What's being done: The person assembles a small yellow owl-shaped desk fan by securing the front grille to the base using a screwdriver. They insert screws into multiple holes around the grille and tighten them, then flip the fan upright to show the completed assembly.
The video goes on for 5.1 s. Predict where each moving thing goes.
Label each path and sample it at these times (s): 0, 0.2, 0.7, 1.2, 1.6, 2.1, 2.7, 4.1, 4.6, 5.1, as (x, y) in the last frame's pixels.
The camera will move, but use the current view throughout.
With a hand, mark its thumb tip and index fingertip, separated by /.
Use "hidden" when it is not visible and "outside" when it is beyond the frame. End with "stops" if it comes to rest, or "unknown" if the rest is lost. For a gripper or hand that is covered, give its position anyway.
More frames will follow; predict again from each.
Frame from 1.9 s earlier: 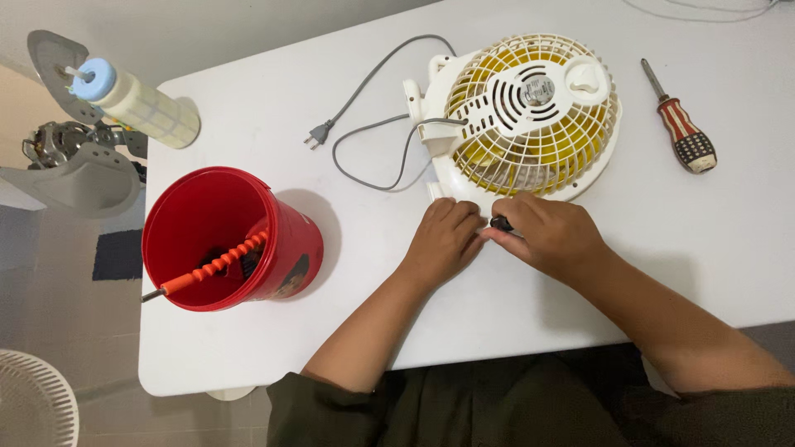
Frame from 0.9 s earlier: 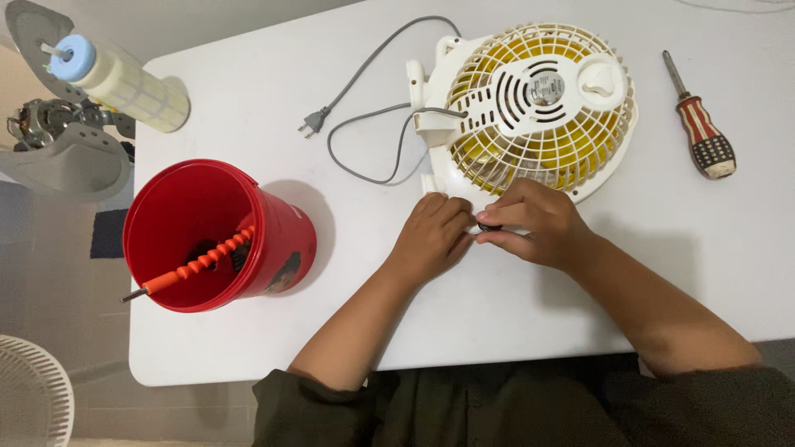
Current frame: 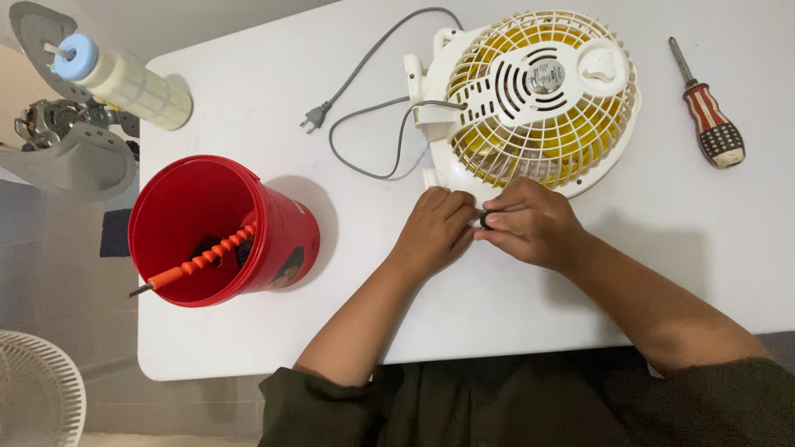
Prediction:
left hand: (475, 230)/(474, 218) (475, 232)/(474, 218) (478, 233)/(475, 220) (477, 234)/(474, 220) (476, 232)/(474, 219) (475, 233)/(474, 219) (464, 221)/(437, 161) stops
right hand: (474, 237)/(492, 217) (496, 232)/(512, 214) (491, 229)/(508, 211) (489, 232)/(510, 207) (486, 232)/(507, 212) (491, 230)/(506, 211) (499, 238)/(492, 222) (528, 221)/(504, 204) (505, 221)/(483, 200) (485, 224)/(480, 198)

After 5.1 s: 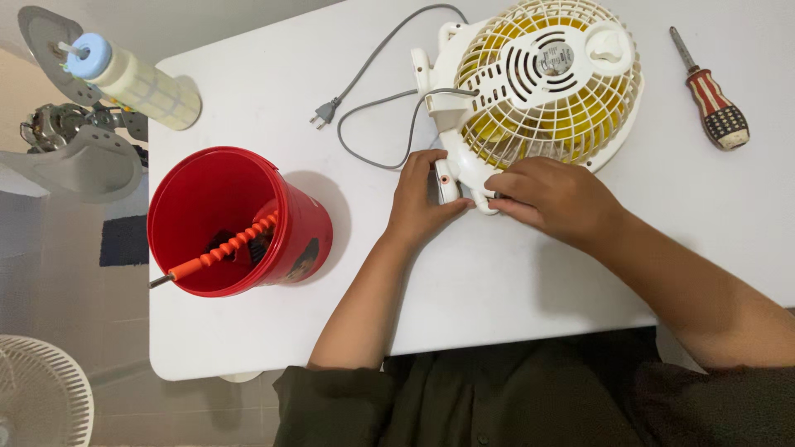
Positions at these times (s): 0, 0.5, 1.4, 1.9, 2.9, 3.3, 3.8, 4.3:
right hand: (496, 208)/(491, 182) (499, 210)/(518, 187) (505, 217)/(520, 197) (516, 217)/(526, 193) (500, 219)/(522, 198) (511, 210)/(527, 197) (518, 208)/(530, 186) (512, 217)/(524, 194)

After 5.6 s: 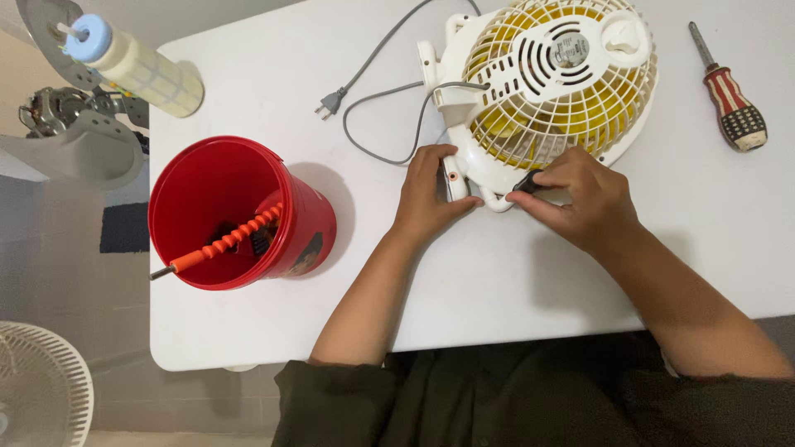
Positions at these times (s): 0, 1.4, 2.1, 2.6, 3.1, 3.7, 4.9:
small black-handled screwdriver: (527, 185) (521, 193) (521, 197) (520, 194) (526, 195) (520, 194) (512, 198)
right hand: (512, 201)/(546, 176) (518, 208)/(530, 187) (515, 213)/(532, 192) (518, 209)/(537, 193) (504, 214)/(534, 196) (504, 211)/(527, 195) (504, 212)/(522, 197)

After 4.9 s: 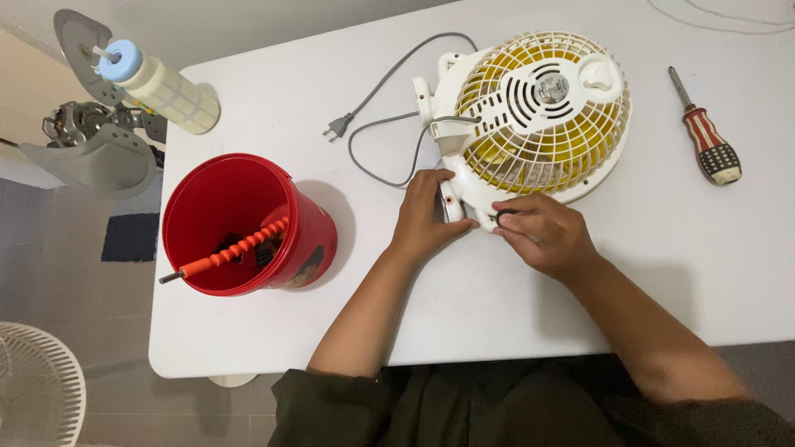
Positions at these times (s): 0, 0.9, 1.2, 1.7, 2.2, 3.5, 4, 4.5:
white and yellow desk fan: (534, 119) (532, 117) (531, 116) (534, 116) (534, 116) (524, 115) (512, 112) (475, 142)
small black-handled screwdriver: (503, 217) (511, 213) (514, 215) (511, 212) (508, 212) (533, 213) (546, 200) (574, 185)
left hand: (473, 227)/(451, 174) (473, 225)/(451, 175) (474, 225)/(451, 174) (474, 225)/(451, 174) (474, 226)/(452, 175) (487, 241)/(457, 175) (488, 246)/(463, 184) (509, 255)/(506, 232)
right hand: (496, 230)/(512, 216) (501, 232)/(522, 211) (511, 233)/(531, 212) (513, 227)/(525, 209) (502, 226)/(522, 209) (527, 222)/(550, 213) (524, 214)/(556, 202) (575, 192)/(590, 176)

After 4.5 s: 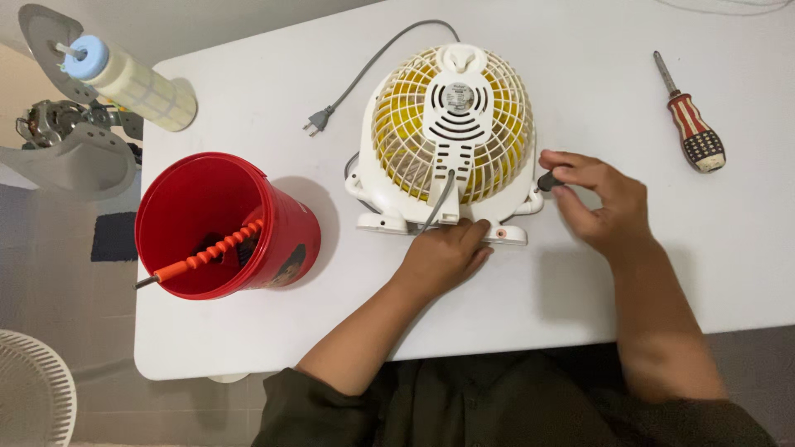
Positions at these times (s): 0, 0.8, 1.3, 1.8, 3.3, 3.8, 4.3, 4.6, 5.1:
small black-handled screwdriver: (549, 181) (552, 173) (557, 178) (562, 157) (559, 160) (558, 165) (562, 162) (585, 164) (523, 206)
left hand: (487, 252)/(484, 229) (514, 247)/(523, 208) (420, 121)/(427, 86) (417, 121)/(420, 80) stops
right hand: (551, 188)/(564, 173) (557, 175)/(553, 156) (535, 191)/(571, 163) (542, 167)/(580, 148) (571, 156)/(570, 152) (550, 174)/(577, 156) (535, 168)/(578, 155) (553, 178)/(613, 157) (510, 219)/(540, 196)

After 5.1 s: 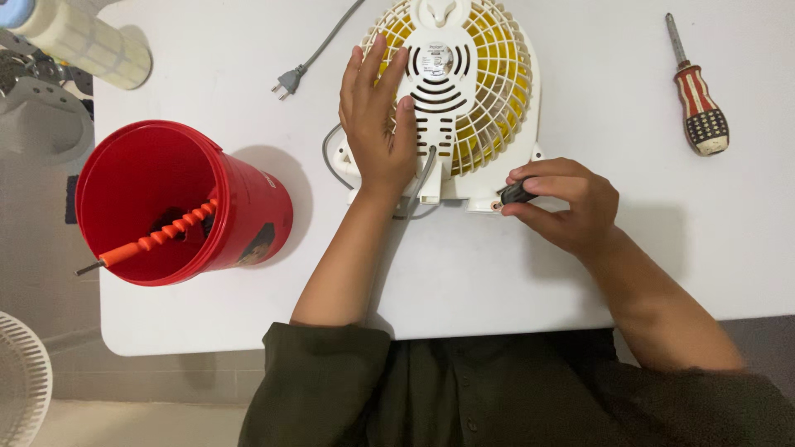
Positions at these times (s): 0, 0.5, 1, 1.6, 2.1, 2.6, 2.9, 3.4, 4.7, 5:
small black-handled screwdriver: (515, 194) (503, 203) (507, 203) (507, 207) (511, 207) (507, 204) (512, 204) (508, 197) (511, 206) (506, 208)
right hand: (501, 207)/(534, 183) (504, 206)/(510, 201) (515, 210)/(515, 200) (509, 219)/(519, 203) (512, 215)/(525, 205) (504, 222)/(517, 206) (494, 210)/(523, 203) (505, 206)/(517, 195) (491, 215)/(529, 203) (504, 221)/(523, 207)

